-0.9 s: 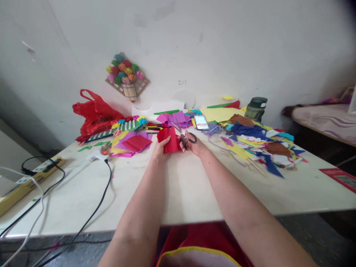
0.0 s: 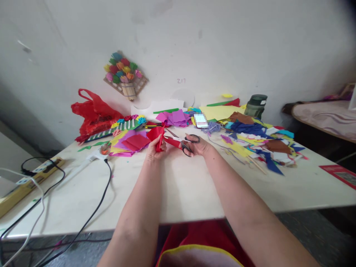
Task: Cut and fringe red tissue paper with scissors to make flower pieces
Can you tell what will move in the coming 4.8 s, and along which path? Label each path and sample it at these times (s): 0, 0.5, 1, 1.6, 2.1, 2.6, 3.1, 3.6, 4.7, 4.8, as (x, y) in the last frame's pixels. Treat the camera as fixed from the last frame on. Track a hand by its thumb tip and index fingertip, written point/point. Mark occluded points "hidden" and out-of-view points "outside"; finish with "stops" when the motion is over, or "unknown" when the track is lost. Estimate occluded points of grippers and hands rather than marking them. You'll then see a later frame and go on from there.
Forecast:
black-handled scissors: (183, 141) (183, 141) (182, 140) (178, 136) (179, 135) (178, 134) (178, 134) (178, 134) (197, 140) (196, 139)
left hand: (161, 136)/(161, 138) (161, 136)/(163, 136) (161, 135)/(163, 136) (165, 136)/(168, 135) stops
right hand: (183, 133)/(182, 147) (184, 134)/(181, 147) (185, 132)/(182, 145) (178, 130)/(173, 141) (180, 130)/(174, 139) (179, 130)/(174, 138) (178, 130)/(174, 136) (179, 129)/(174, 137) (197, 142)/(199, 139) (198, 142)/(200, 139)

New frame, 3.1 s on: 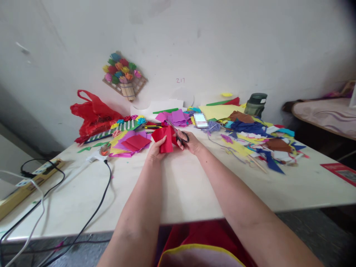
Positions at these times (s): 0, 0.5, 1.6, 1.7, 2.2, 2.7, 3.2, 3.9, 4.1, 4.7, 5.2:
black-handled scissors: (178, 134) (178, 134) (196, 139) (196, 139) (203, 138) stops
folded red tissue paper: (164, 139) (164, 139) (164, 137) (164, 137) (168, 138) (174, 139) (173, 138) (174, 138) (174, 138) (174, 138) (177, 140)
right hand: (177, 130)/(174, 136) (179, 129)/(174, 137) (197, 142)/(199, 138) (199, 142)/(200, 139) (183, 129)/(182, 137) (181, 134)/(183, 138) (182, 133)/(184, 136) (187, 128)/(185, 131) (186, 128)/(186, 132) (183, 134)/(182, 133) unknown

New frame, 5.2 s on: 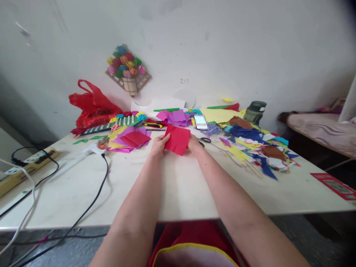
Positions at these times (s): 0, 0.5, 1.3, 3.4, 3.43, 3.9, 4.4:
folded red tissue paper: (177, 139) (179, 139) (183, 133) (194, 134) (194, 134) (192, 138) (193, 142)
red tissue paper strip: (180, 147) (180, 147) (180, 147) (176, 144) (176, 144) (169, 132) (180, 138)
left hand: (171, 134)/(172, 136) (176, 137)/(172, 139) (173, 140)/(172, 139) (171, 144)/(166, 143) (170, 144)/(166, 143) (163, 131)/(160, 134) (172, 135)/(169, 138)

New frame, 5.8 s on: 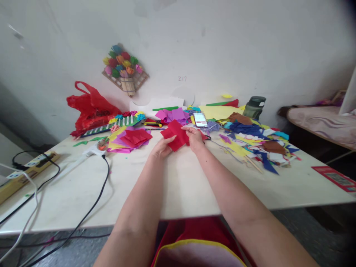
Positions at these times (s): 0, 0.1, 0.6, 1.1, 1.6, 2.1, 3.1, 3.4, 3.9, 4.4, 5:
left hand: (177, 137)/(177, 132) (176, 137)/(175, 132) (173, 134)/(171, 131) (172, 133)/(171, 131) (168, 131)/(167, 130) (171, 131)/(170, 131) (172, 133)/(173, 130) (172, 133)/(173, 131) (171, 132)/(172, 130) (167, 132)/(164, 130) (170, 135)/(167, 132)
right hand: (186, 131)/(181, 128) (186, 131)/(182, 128) (182, 132)/(181, 131) (176, 140)/(173, 133) (186, 131)/(183, 130) (193, 131)/(188, 121) (179, 134)/(180, 130) (178, 134)/(180, 128) (184, 136)/(182, 131) (200, 124)/(197, 125) (199, 128)/(202, 123)

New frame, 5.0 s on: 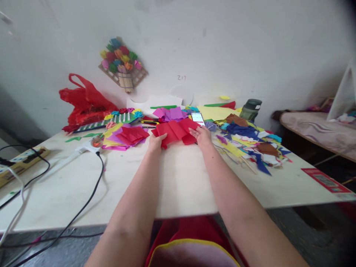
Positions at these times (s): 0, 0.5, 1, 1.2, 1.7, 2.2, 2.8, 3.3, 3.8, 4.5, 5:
red tissue paper strip: (175, 132) (178, 136) (181, 135) (179, 137) (176, 140) (170, 143) (171, 143) (172, 143) (179, 140) (176, 143) (175, 145)
right hand: (196, 127)/(199, 123) (201, 134)/(205, 128) (207, 131)/(206, 125) (205, 126)/(207, 120) (184, 130)/(183, 124) (176, 137)/(176, 131) (186, 133)/(183, 129) (187, 137)/(187, 135) (199, 134)/(202, 132) (183, 139)/(181, 137) (183, 140)/(183, 142)

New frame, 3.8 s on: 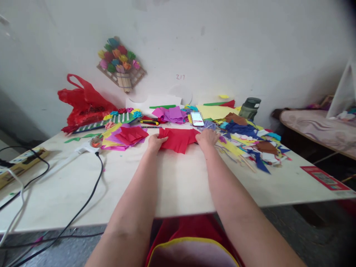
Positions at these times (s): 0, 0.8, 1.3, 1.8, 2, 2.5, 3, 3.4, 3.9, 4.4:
red tissue paper strip: (178, 139) (175, 143) (174, 144) (174, 145) (175, 147) (177, 148) (178, 148) (174, 144) stops
right hand: (198, 134)/(202, 132) (182, 138)/(180, 137) (182, 140)/(182, 141) (181, 138)/(182, 139) (181, 138)/(181, 139) (182, 137)/(181, 139) (182, 136)/(182, 138) (184, 132)/(184, 137) (182, 132)/(180, 133) (184, 133)/(181, 134)

